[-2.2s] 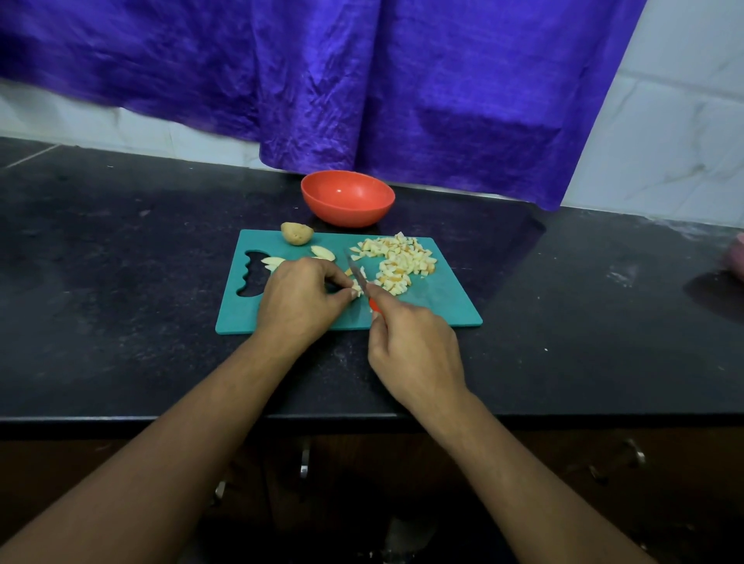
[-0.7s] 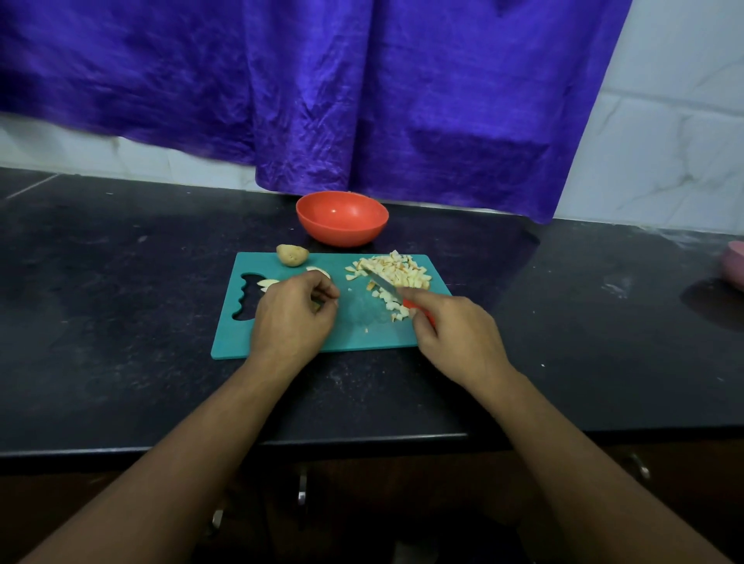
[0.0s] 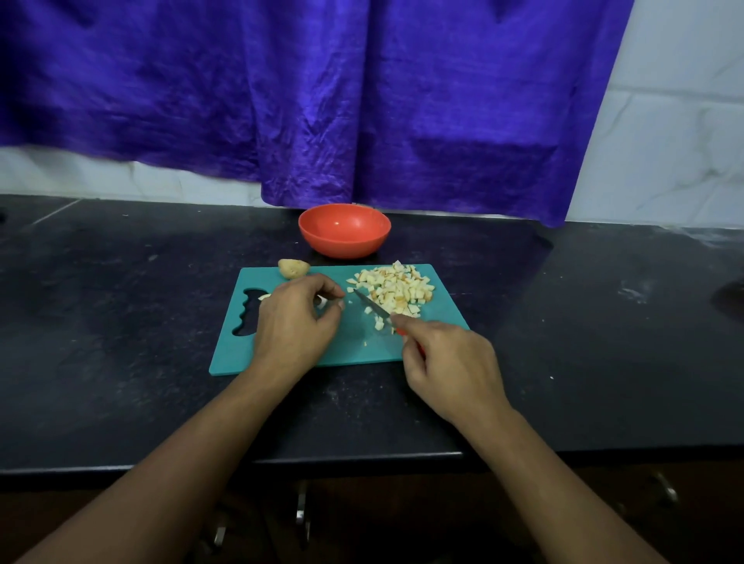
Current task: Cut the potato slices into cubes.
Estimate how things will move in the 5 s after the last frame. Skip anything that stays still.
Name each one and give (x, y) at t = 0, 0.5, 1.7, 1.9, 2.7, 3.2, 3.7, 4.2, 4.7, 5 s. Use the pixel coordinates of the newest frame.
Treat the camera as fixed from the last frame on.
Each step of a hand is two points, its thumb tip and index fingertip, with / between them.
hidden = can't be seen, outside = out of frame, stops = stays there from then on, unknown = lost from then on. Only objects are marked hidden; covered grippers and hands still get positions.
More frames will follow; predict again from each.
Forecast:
knife with orange-red handle: (389, 319) (417, 303) (407, 314) (407, 314) (363, 319) (354, 326) (357, 330) (368, 332) (350, 336) (360, 334)
potato slice: hidden hidden (325, 278) (352, 309) (345, 321) (343, 322) (341, 321) (336, 322) stops
left hand: (339, 299)/(342, 292) (363, 272)/(375, 269) (313, 266)/(318, 269) (349, 299)/(352, 297) (345, 319)/(338, 313) (336, 316)/(334, 315) (335, 311)/(331, 308) (331, 313)/(329, 311) stops
right hand: (409, 334)/(390, 307) (427, 316)/(419, 287) (416, 323)/(408, 294) (416, 323)/(408, 294) (372, 331)/(365, 297) (366, 339)/(353, 310) (369, 342)/(356, 312) (376, 345)/(366, 314) (360, 351)/(347, 320) (370, 349)/(359, 321)

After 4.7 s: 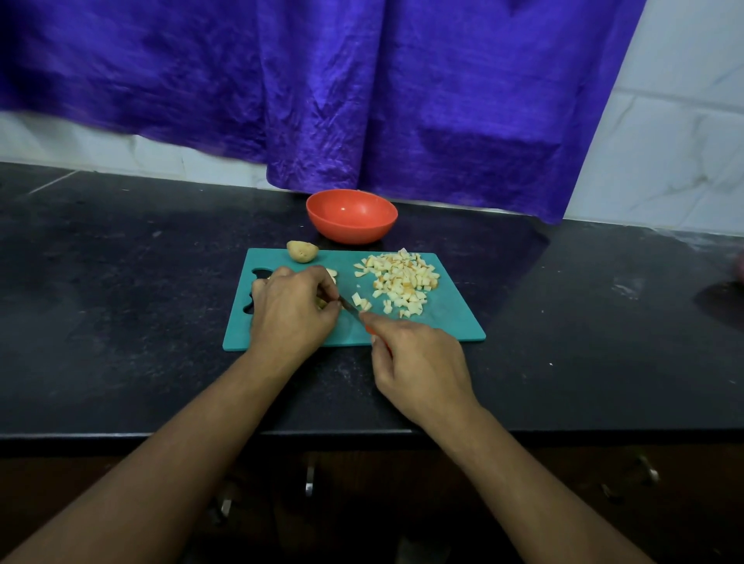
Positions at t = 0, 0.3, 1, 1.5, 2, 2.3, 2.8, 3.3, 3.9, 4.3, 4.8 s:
knife with orange-red handle: (363, 317) (372, 316) (379, 299) (370, 322) (389, 309) (400, 302) (396, 303) (396, 303) (395, 305) (394, 303) (381, 306)
potato slice: (331, 273) (331, 273) (331, 273) (331, 273) (331, 273) (331, 273) (326, 274) (347, 290) (356, 292) (361, 295) (360, 296)
left hand: (337, 296)/(334, 291) (337, 296)/(337, 290) (339, 293)/(340, 276) (318, 286)/(325, 276) (320, 284)/(325, 275) (319, 285)/(315, 273) (337, 283)/(324, 260) (342, 294)/(348, 283) (358, 294)/(363, 281) (364, 289)/(355, 283) (361, 291)/(355, 286)
right hand: (373, 332)/(359, 302) (383, 330)/(371, 303) (389, 310)/(378, 283) (382, 334)/(367, 309) (402, 319)/(390, 294) (409, 310)/(401, 283) (405, 312)/(397, 284) (405, 311)/(399, 282) (402, 312)/(395, 283) (402, 313)/(394, 284) (391, 319)/(379, 292)

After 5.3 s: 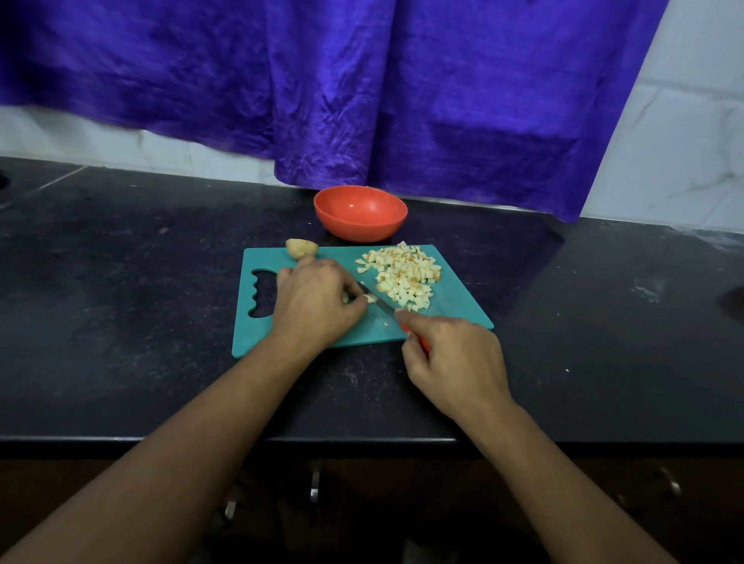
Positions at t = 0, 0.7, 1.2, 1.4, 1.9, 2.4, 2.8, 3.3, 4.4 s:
knife with orange-red handle: (398, 316) (398, 319) (405, 306) (385, 302) (388, 314) (380, 303) (378, 310) (383, 319) (403, 299)
left hand: (365, 290)/(359, 291) (359, 284)/(356, 283) (368, 284)/(360, 286) (367, 283)/(361, 284) (358, 282)/(356, 285) (363, 289)/(360, 292) (361, 287)/(358, 291) (332, 270)/(341, 264) (349, 295)/(343, 281)
right hand: (408, 331)/(396, 305) (409, 334)/(393, 302) (411, 312)/(401, 285) (390, 310)/(380, 283) (396, 325)/(383, 296) (382, 310)/(375, 280) (383, 327)/(375, 296) (394, 327)/(381, 298) (413, 309)/(407, 279)

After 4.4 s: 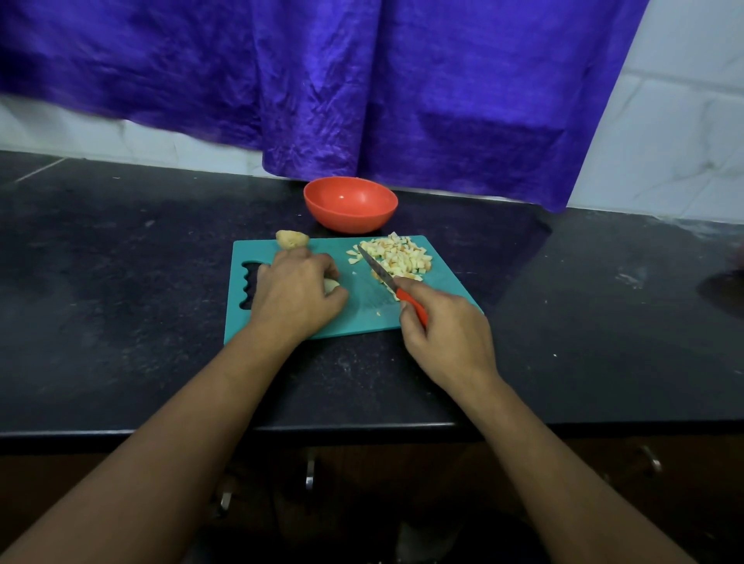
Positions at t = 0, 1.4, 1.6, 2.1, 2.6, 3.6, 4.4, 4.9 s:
knife with orange-red handle: (395, 288) (371, 292) (366, 292) (364, 295) (368, 303) (354, 306) (397, 289) (395, 291)
potato slice: (330, 285) (353, 288) (355, 288) (353, 288) (349, 289) (340, 289) hidden hidden
left hand: (341, 286)/(335, 272) (352, 285)/(346, 286) (350, 284)/(346, 285) (348, 281)/(345, 285) (347, 282)/(341, 285) (330, 279)/(329, 288) (318, 257)/(323, 267) (318, 277)/(330, 280)
right hand: (405, 298)/(399, 269) (378, 299)/(367, 271) (379, 307)/(368, 277) (377, 310)/(364, 280) (378, 312)/(366, 285) (365, 316)/(351, 287) (411, 303)/(397, 273) (406, 302)/(397, 272)

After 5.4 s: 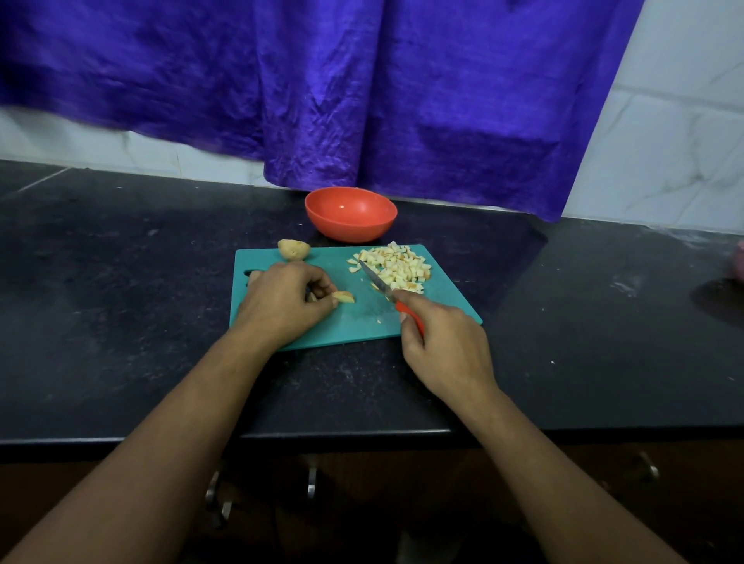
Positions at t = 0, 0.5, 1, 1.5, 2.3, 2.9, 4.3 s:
knife with orange-red handle: (393, 300) (393, 300) (364, 301) (360, 304) (368, 300) (373, 302) (394, 296)
left hand: (338, 294)/(332, 292) (347, 283)/(343, 278) (342, 286)/(341, 280) (341, 286)/(339, 284) (337, 289)/(335, 288) (338, 295)/(337, 291) (299, 276)/(320, 272)
right hand: (405, 311)/(395, 281) (403, 310)/(394, 280) (375, 308)/(360, 280) (369, 311)/(354, 282) (376, 303)/(362, 275) (381, 307)/(369, 276) (405, 308)/(392, 278)

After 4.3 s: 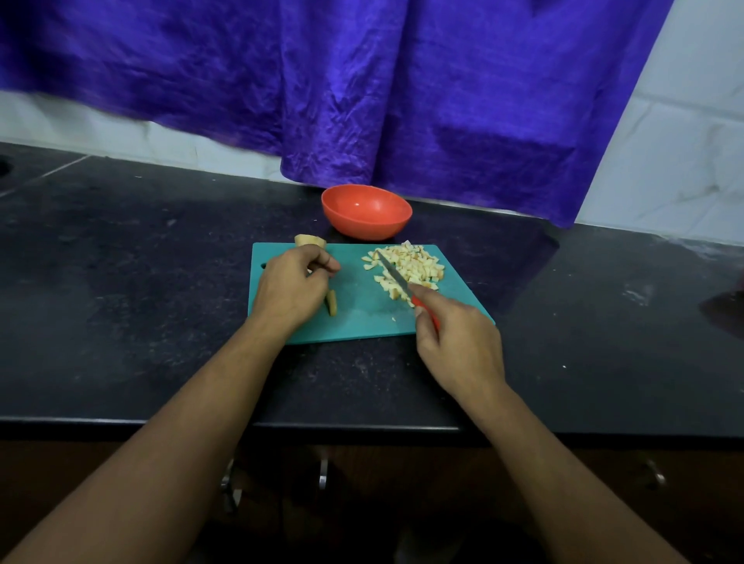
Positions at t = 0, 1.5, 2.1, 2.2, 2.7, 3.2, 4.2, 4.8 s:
knife with orange-red handle: (410, 294) (382, 303) (374, 306) (369, 306) (364, 304) (367, 308) (366, 316) (404, 298)
potato slice: (331, 302) (358, 294) (356, 294) (355, 295) (353, 295) (352, 296) (350, 298) hidden
left hand: (317, 271)/(337, 268) (352, 297)/(346, 293) (354, 296)/(344, 298) (353, 295)/(344, 299) (348, 296)/(347, 297) (349, 294)/(347, 294) (327, 276)/(335, 269) (295, 263)/(309, 247)
right hand: (421, 307)/(409, 277) (390, 311)/(381, 281) (378, 308)/(367, 278) (374, 321)/(365, 287) (374, 319)/(361, 289) (376, 318)/(363, 289) (378, 330)/(362, 300) (415, 308)/(404, 281)

